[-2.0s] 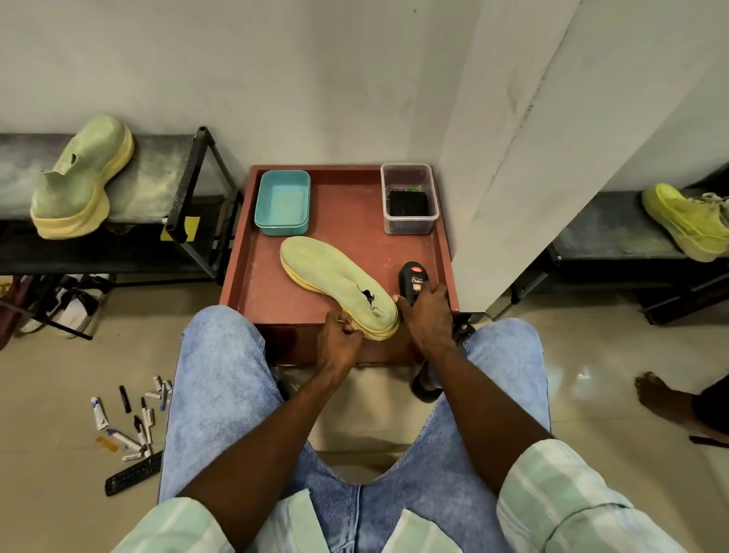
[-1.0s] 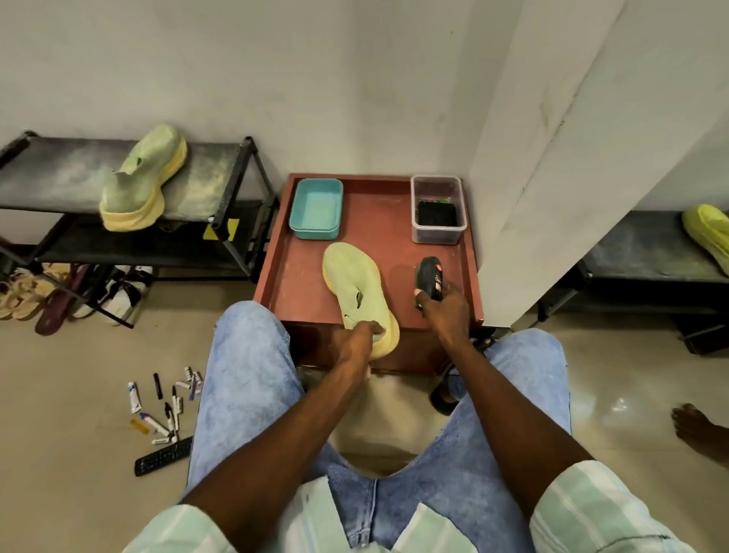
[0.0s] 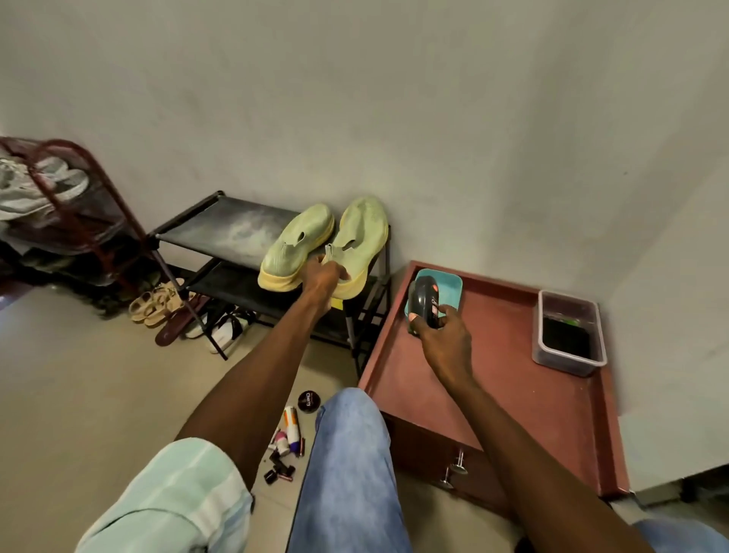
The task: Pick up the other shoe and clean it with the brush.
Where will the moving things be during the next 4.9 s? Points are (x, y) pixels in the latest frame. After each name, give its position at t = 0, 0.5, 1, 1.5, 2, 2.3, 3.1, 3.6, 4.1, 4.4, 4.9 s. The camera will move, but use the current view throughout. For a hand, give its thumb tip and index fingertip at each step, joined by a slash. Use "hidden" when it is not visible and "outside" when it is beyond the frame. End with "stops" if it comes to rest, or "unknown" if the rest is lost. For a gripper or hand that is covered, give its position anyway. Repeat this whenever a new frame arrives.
pale green slip-on shoe with yellow sole: (296, 246) (296, 246) (298, 244) (301, 239) (284, 243) (253, 238) (474, 375) (491, 387) (486, 381) (489, 379) (493, 386)
black shoe brush with red label: (424, 302) (412, 307) (402, 307) (372, 304) (373, 306) (381, 317) (557, 400) (532, 417) (506, 419) (474, 412) (473, 409)
left hand: (350, 277)/(332, 260) (330, 273)/(310, 255) (290, 282)/(268, 271) (302, 274)/(263, 252) (282, 263)/(258, 264) (258, 271)/(233, 274) (463, 410)/(448, 373) (455, 409)/(440, 351) (439, 375)/(436, 363) (442, 377)/(438, 375) (446, 390)/(441, 388)
right hand: (414, 314)/(430, 308) (402, 321)/(418, 314) (385, 321)/(412, 311) (356, 315)/(379, 306) (358, 318)/(382, 308) (370, 330)/(387, 320) (536, 418)/(571, 397) (518, 435)/(553, 414) (494, 439)/(525, 403) (466, 436)/(483, 394) (469, 427)/(486, 389)

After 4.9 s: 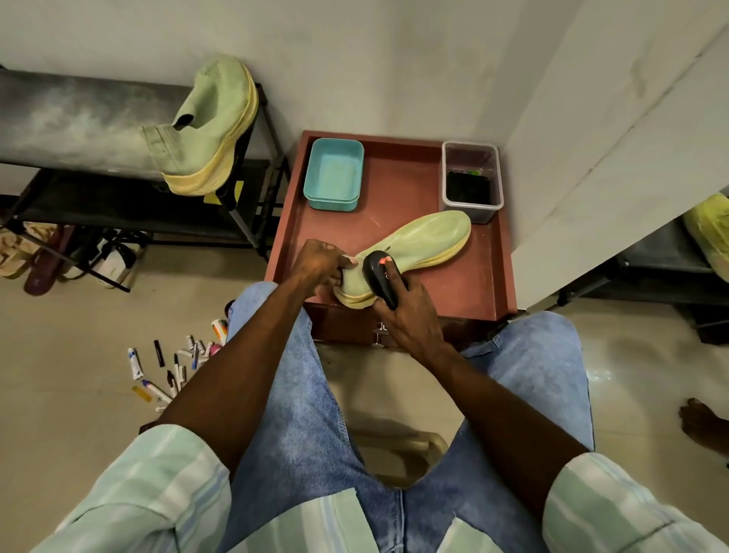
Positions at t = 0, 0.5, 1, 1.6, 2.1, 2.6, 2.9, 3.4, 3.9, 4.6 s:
black shoe brush with red label: (382, 278) (398, 287) (378, 304) (383, 309) (384, 304) (432, 272) (400, 288) (411, 276) (450, 265) (374, 301)
right hand: (379, 295)/(393, 255) (389, 305)/(405, 266) (385, 318)/(392, 275) (390, 321)/(397, 278) (385, 324)/(388, 280) (418, 290)/(440, 259) (397, 310)/(405, 269) (416, 289)/(436, 256) (436, 277)/(463, 250) (383, 312)/(389, 268)

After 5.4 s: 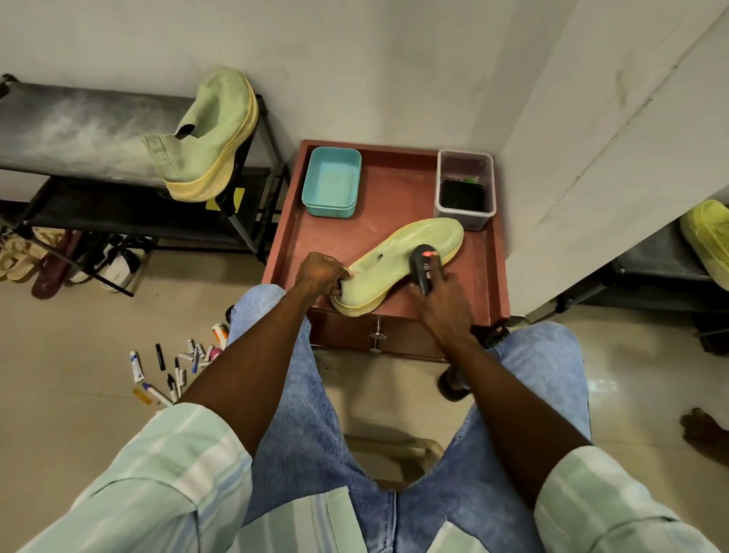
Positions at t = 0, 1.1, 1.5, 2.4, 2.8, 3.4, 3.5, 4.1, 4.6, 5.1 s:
black shoe brush with red label: (424, 269) (378, 300) (364, 313) (359, 306) (368, 297) (383, 293) (428, 274) (418, 267) (430, 265) (437, 262)
left hand: (351, 279)/(346, 278) (349, 278)/(346, 277) (350, 278)/(346, 277) (350, 279)/(346, 277) (351, 279)/(346, 278) (351, 278)/(346, 277) (351, 279)/(347, 278) (343, 267)/(343, 258) (374, 276)/(364, 264) (373, 276)/(371, 277)
right hand: (412, 284)/(436, 255) (373, 322)/(380, 274) (363, 335)/(365, 285) (365, 321)/(371, 273) (365, 321)/(374, 272) (386, 307)/(400, 264) (412, 287)/(439, 254) (404, 284)/(432, 246) (411, 280)/(443, 246) (426, 276)/(446, 247)

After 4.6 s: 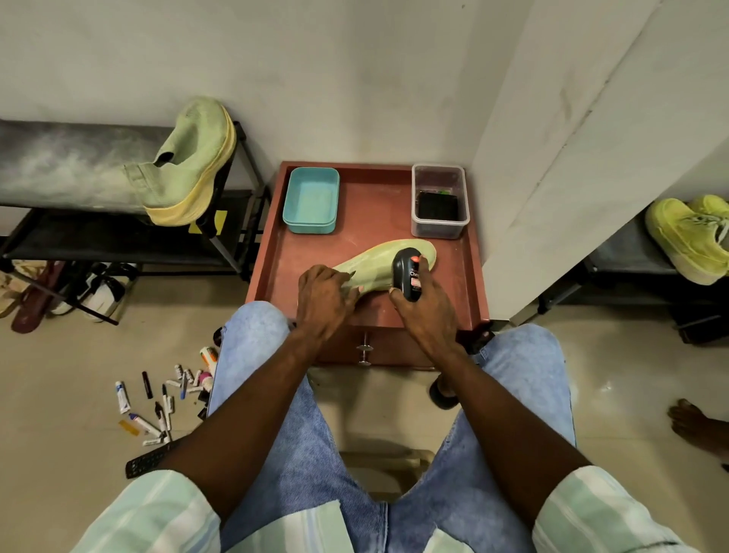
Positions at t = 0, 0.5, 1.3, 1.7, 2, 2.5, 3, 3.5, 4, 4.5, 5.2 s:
black shoe brush with red label: (408, 274) (416, 270) (380, 288) (411, 266) (399, 267) (372, 279) (357, 279) (376, 277) (420, 263) (401, 281) (430, 270)
left hand: (355, 288)/(345, 277) (355, 288)/(353, 289) (365, 312)/(357, 312) (364, 313)/(357, 314) (366, 308)/(359, 314) (359, 314)/(357, 312) (357, 316)/(357, 310) (354, 317)/(354, 311) (363, 304)/(359, 293) (366, 315)/(359, 318) (359, 312)/(355, 313)
right hand: (391, 289)/(420, 255) (406, 285)/(424, 256) (382, 301)/(396, 285) (394, 286)/(410, 270) (390, 290)/(406, 279) (381, 280)/(392, 279) (371, 280)/(382, 273) (384, 289)/(394, 276) (402, 281)/(420, 270) (395, 292)/(413, 279) (416, 289)/(433, 276)

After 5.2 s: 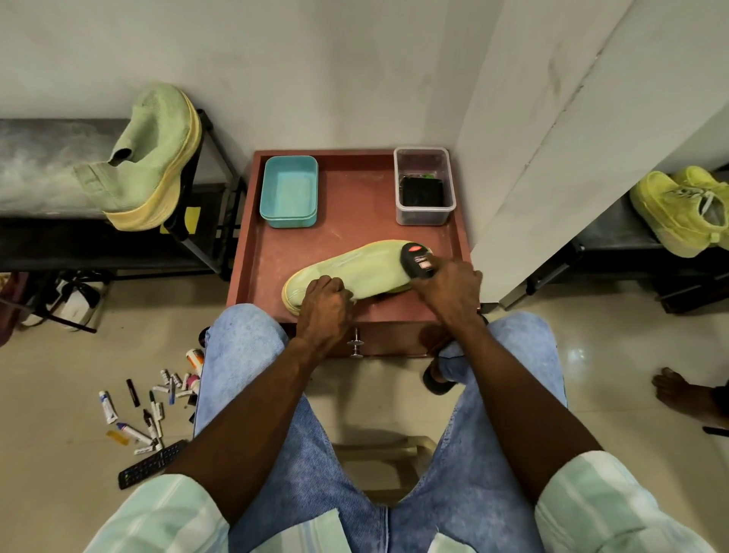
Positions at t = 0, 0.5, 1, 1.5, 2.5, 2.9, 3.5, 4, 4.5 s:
black shoe brush with red label: (418, 261) (369, 288) (429, 259) (453, 249) (414, 264) (421, 253) (390, 251) (396, 247) (377, 267)
left hand: (346, 309)/(342, 310) (345, 314)/(341, 310) (339, 301)/(335, 301) (372, 291)/(368, 289) (367, 316)/(367, 312) (365, 324)/(368, 302) (349, 311)/(348, 306) (342, 324)/(351, 304) (349, 325)/(353, 304)
right hand: (404, 281)/(421, 267) (372, 310)/(382, 288) (421, 278)/(441, 262) (445, 258)/(456, 258) (404, 283)/(420, 257) (411, 273)/(427, 253) (383, 265)/(402, 251) (377, 272)/(392, 254) (374, 285)/(389, 268)

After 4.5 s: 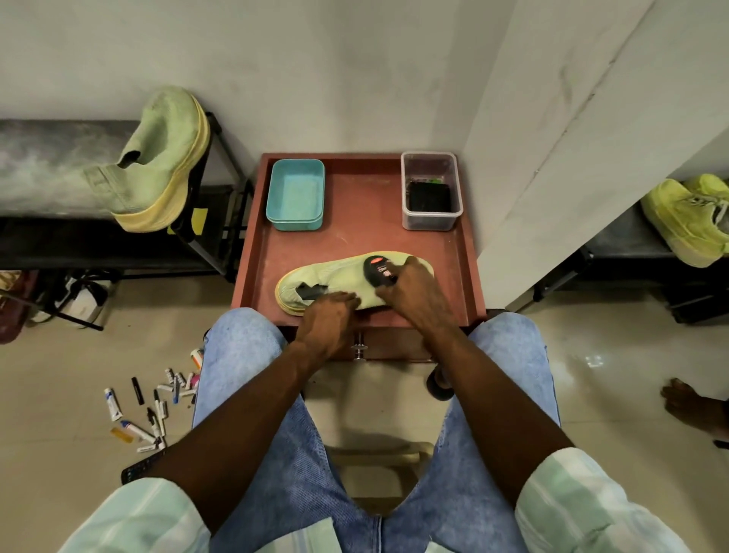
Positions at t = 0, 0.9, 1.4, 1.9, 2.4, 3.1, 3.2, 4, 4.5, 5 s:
pale green slip-on shoe with yellow sole: (352, 282) (355, 282) (355, 282) (348, 279) (349, 279) (358, 300) (356, 306) (346, 302) (352, 300) (354, 298)
black shoe brush with red label: (382, 273) (435, 271) (376, 303) (414, 296) (413, 300) (418, 273) (412, 276) (362, 313) (379, 284) (382, 284)
left hand: (353, 330)/(357, 309) (344, 325)/(355, 305) (357, 324)/(357, 308) (342, 315)/(353, 290) (340, 325)/(351, 297) (332, 325)/(339, 313) (325, 319)/(329, 298) (327, 302)/(322, 297) (333, 305)/(326, 297) (367, 346)/(335, 284)
right hand: (379, 291)/(394, 274) (415, 294)/(438, 263) (377, 324)/(389, 282) (410, 314)/(406, 290) (429, 314)/(423, 276) (408, 287)/(417, 271) (400, 276)/(411, 262) (360, 330)/(361, 291) (375, 296)/(389, 264) (384, 298)/(389, 266)

